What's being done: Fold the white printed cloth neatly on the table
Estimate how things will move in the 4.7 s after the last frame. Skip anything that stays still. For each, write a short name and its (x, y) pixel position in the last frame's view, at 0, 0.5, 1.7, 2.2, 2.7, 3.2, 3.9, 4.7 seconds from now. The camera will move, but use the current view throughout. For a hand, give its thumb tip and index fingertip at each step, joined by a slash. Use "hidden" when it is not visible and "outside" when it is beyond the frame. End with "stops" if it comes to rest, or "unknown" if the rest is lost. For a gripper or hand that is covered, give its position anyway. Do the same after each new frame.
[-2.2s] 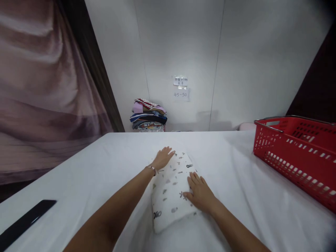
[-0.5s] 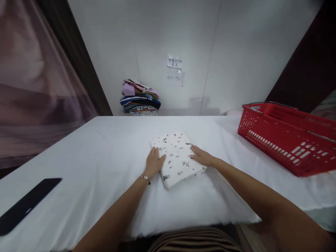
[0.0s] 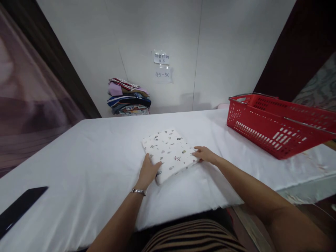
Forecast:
white printed cloth: (169, 154) (167, 155) (164, 156) (162, 157) (162, 157) (162, 157) (162, 157) (158, 155)
left hand: (159, 161)/(148, 153) (153, 166)/(151, 158) (180, 174)/(184, 172) (174, 177)/(181, 170) (140, 188)/(148, 173) (155, 152)/(152, 145) (157, 142)/(153, 137) (146, 147)/(138, 141)
right hand: (192, 153)/(193, 149) (194, 167)/(192, 165) (193, 176)/(192, 176) (183, 180)/(178, 166) (185, 181)/(178, 169) (162, 155)/(161, 143) (165, 140)/(170, 133) (175, 169)/(176, 156)

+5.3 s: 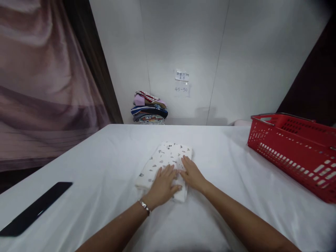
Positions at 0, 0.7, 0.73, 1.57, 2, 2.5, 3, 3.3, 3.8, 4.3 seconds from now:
white printed cloth: (167, 165) (165, 168) (165, 168) (177, 179) (180, 178) (180, 178) (181, 180) (179, 182) stops
right hand: (180, 171)/(181, 158) (180, 151)/(181, 148) (180, 150)/(181, 148) (202, 167)/(203, 166) (201, 163)/(202, 165) (205, 170)/(203, 163) (206, 171)/(204, 160) (183, 169)/(182, 158) (188, 157)/(179, 149) (187, 156)/(181, 152)

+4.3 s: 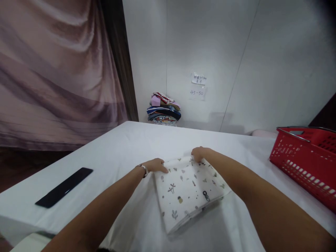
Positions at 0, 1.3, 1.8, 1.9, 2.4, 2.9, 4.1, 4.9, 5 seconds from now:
white printed cloth: (188, 190) (183, 184) (185, 184) (185, 184) (185, 183) (184, 183) (184, 185) (183, 185) (184, 182)
left hand: (167, 172)/(165, 170) (165, 204)/(168, 194) (179, 174)/(175, 164) (177, 171)/(174, 162) (169, 160)/(170, 157) (168, 157)/(168, 158) (183, 168)/(181, 159) (165, 168)/(158, 165) (166, 167)/(161, 167)
right hand: (199, 161)/(192, 157) (218, 205)/(203, 190) (196, 170)/(197, 162) (203, 163)/(201, 159) (206, 156)/(206, 158) (206, 157)/(207, 159) (193, 166)/(199, 158) (207, 172)/(210, 170) (206, 173)/(210, 171)

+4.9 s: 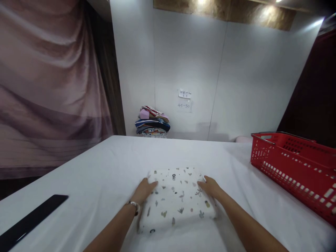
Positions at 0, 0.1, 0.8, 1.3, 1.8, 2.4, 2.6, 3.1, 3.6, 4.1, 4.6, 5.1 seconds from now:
left hand: (156, 181)/(149, 179) (157, 180)/(152, 181) (159, 181)/(154, 180) (160, 181)/(155, 175) (158, 189)/(155, 187) (156, 174)/(155, 170) (155, 178)/(154, 172) (162, 192)/(161, 182) (145, 184)/(137, 178) (157, 175)/(151, 166) (185, 181)/(183, 183) (188, 177)/(184, 183)
right hand: (199, 181)/(201, 178) (198, 181)/(201, 180) (199, 180)/(201, 180) (203, 185)/(207, 178) (194, 177)/(193, 165) (191, 189)/(192, 186) (191, 188)/(191, 185) (192, 185)/(193, 185) (190, 184)/(191, 184) (193, 189)/(191, 187) (192, 184)/(192, 178) (191, 187)/(191, 178)

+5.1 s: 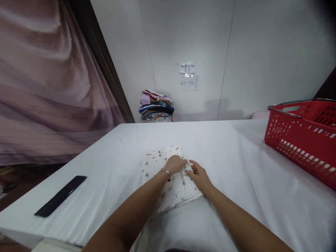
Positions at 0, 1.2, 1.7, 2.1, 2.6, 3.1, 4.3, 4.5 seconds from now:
white printed cloth: (171, 181) (169, 180) (164, 172) (161, 170) (161, 173) stops
left hand: (185, 161)/(182, 167) (150, 159)/(143, 158) (158, 152)/(155, 147) (182, 188)/(181, 182) (184, 200)/(182, 189) (180, 199)/(182, 192) (182, 199)/(185, 196) (181, 198)/(185, 195)
right hand: (187, 171)/(188, 162) (188, 175)/(190, 164) (182, 179)/(185, 167) (183, 179)/(182, 181) (188, 191)/(190, 194) (186, 197)/(188, 198) (187, 198)/(188, 199) (187, 200)/(187, 199)

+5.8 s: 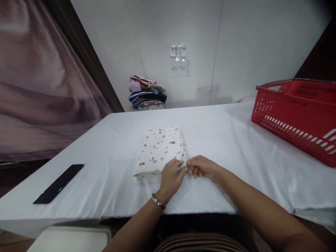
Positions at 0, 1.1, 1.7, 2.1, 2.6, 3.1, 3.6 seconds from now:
right hand: (187, 164)/(187, 168) (189, 168)/(191, 169) (188, 170)/(191, 169) (189, 167)/(191, 167) (190, 166)/(191, 162) (189, 166)/(192, 168) (189, 166)/(191, 167)

